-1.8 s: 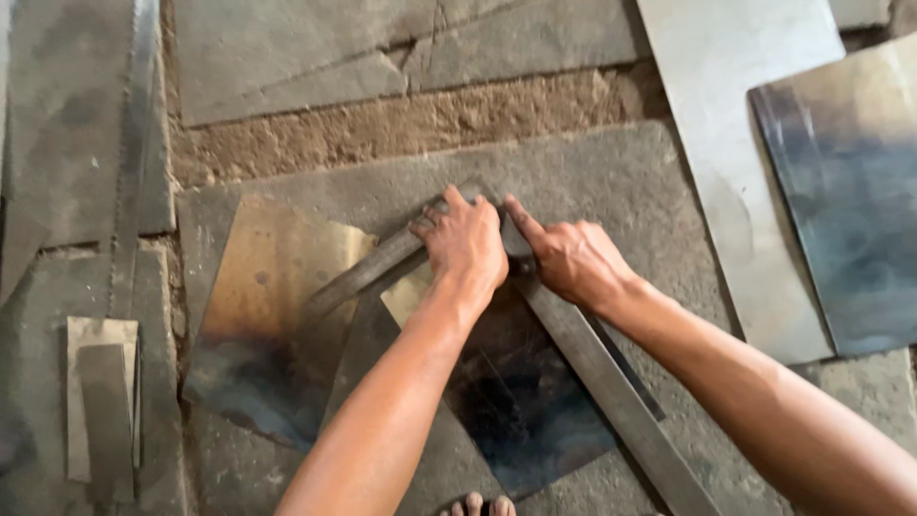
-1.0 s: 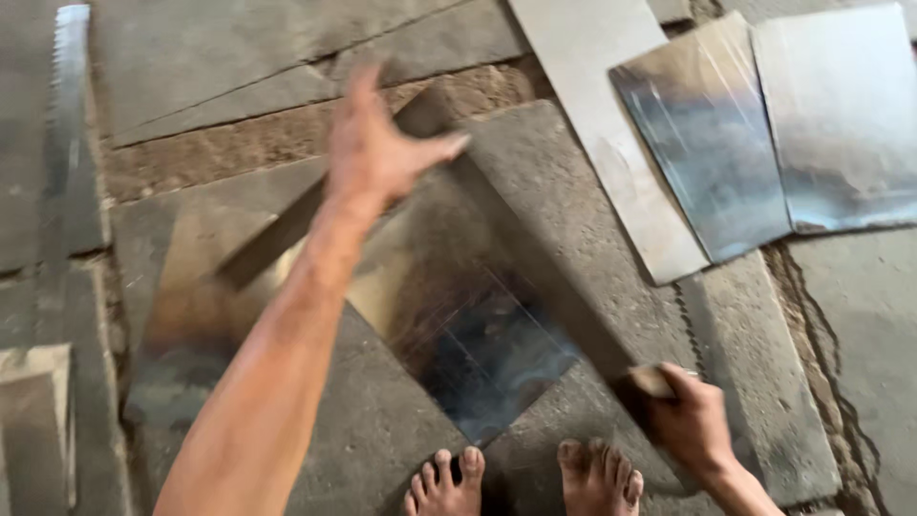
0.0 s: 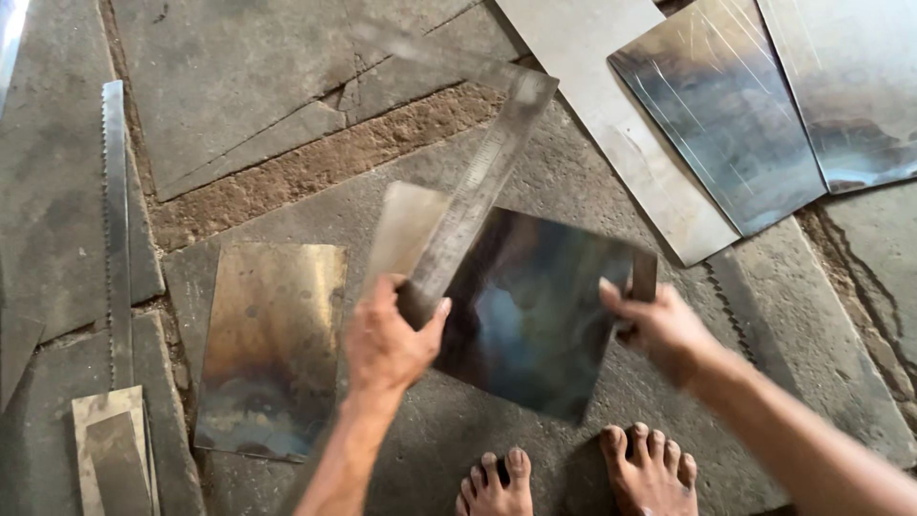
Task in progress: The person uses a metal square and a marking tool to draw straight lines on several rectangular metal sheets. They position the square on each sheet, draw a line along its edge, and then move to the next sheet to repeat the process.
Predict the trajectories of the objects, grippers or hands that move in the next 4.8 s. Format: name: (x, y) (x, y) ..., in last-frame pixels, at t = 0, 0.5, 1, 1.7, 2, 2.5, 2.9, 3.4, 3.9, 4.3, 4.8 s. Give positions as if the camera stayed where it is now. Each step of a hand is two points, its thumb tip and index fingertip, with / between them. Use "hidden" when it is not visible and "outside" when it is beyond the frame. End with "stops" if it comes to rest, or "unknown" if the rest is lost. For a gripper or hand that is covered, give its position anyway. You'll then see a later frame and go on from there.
L-shaped metal square: (466, 215) (505, 313) (522, 312) (525, 311) (530, 309) (530, 305) (531, 309) (501, 283) (486, 243) (489, 244) (490, 250)
dark blue and gold rectangular metal sheet: (502, 301) (475, 294) stops
small flat marking tool: (642, 280) (701, 246) (680, 326) (639, 321) (624, 309) (622, 337) (602, 319) (628, 399) (631, 365) (592, 251) (575, 245)
left hand: (442, 304)/(408, 289) (494, 335)/(464, 311) (507, 339)/(492, 308) (507, 342)/(495, 309) (508, 343)/(495, 309) (510, 339)/(497, 305) (510, 342)/(497, 310) (489, 309)/(470, 283) (470, 278)/(451, 250) (470, 278)/(450, 253) (474, 284)/(454, 258)
right hand: (602, 289)/(600, 302) (692, 245)/(671, 242) (679, 337)/(674, 307) (619, 327)/(620, 303) (604, 313)/(604, 290) (598, 351)/(603, 336) (584, 321)/(587, 300) (609, 415)/(613, 402) (609, 378)/(601, 363) (570, 260)/(571, 243) (561, 246)/(565, 231)

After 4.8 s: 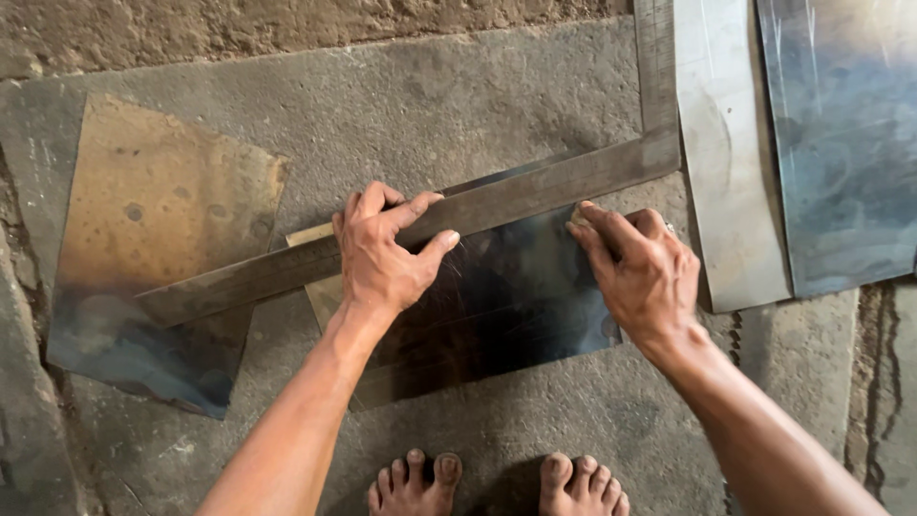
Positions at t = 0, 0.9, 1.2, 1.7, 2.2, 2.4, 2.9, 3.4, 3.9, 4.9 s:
L-shaped metal square: (487, 206) (485, 207) (482, 204) (419, 365) (411, 400) (410, 402) (418, 401) (404, 406) (492, 400) (429, 407)
small flat marking tool: (595, 234) (569, 236) (573, 228) (571, 336) (539, 386) (538, 391) (540, 390) (556, 371) (603, 267) (601, 352)
left hand: (454, 243)/(437, 203) (459, 240)/(441, 199) (455, 237)/(440, 196) (413, 389)/(397, 334) (341, 434)/(309, 406) (341, 438)/(309, 409) (344, 435)/(310, 408) (361, 438)/(325, 390) (558, 340)/(523, 205) (424, 367)/(396, 324)
right hand: (577, 230)/(587, 210) (553, 242)/(563, 217) (562, 282)/(567, 280) (546, 370)/(560, 303) (540, 396)/(533, 351) (543, 400)/(531, 354) (540, 401)/(533, 356) (566, 373)/(573, 330) (598, 282)/(615, 223) (599, 378)/(595, 337)

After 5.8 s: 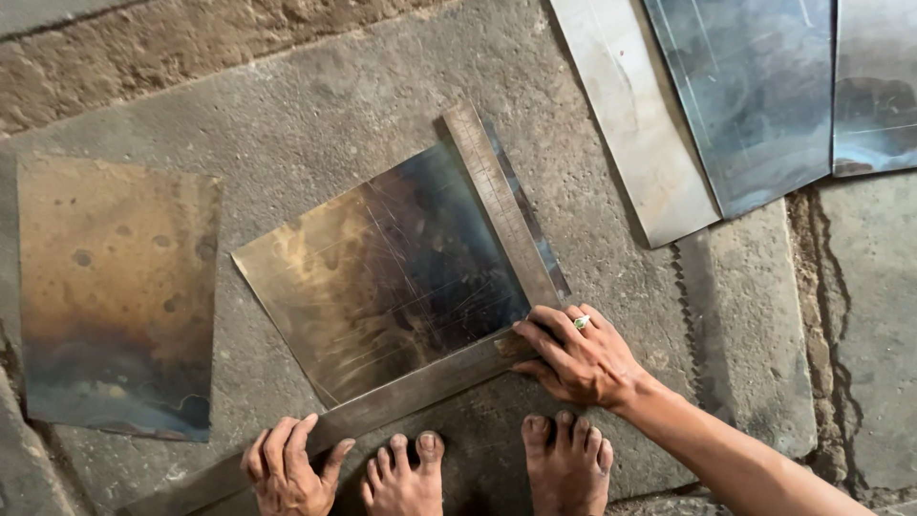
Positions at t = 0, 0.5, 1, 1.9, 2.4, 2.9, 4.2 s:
L-shaped metal square: (408, 394) (412, 392) (419, 385) (483, 361) (469, 368) (424, 380) (358, 213)
dark blue and gold rectangular metal sheet: (401, 280) (401, 280) (401, 280) (401, 280) (401, 280) (396, 264) (448, 247)
small flat marking tool: (516, 345) (515, 344) (515, 339) (491, 157) (581, 291) (500, 330) (432, 149)
left hand: (348, 439)/(310, 418) (350, 436)/(312, 418) (356, 430)/(316, 410) (537, 298)/(482, 179) (531, 295)/(481, 180) (399, 348)/(310, 245) (310, 275)/(294, 230)
right hand: (521, 368)/(519, 321) (521, 366)/(520, 321) (522, 361)/(521, 315) (524, 171)/(504, 106) (597, 333)/(584, 273) (561, 342)/(515, 303) (425, 188)/(434, 120)

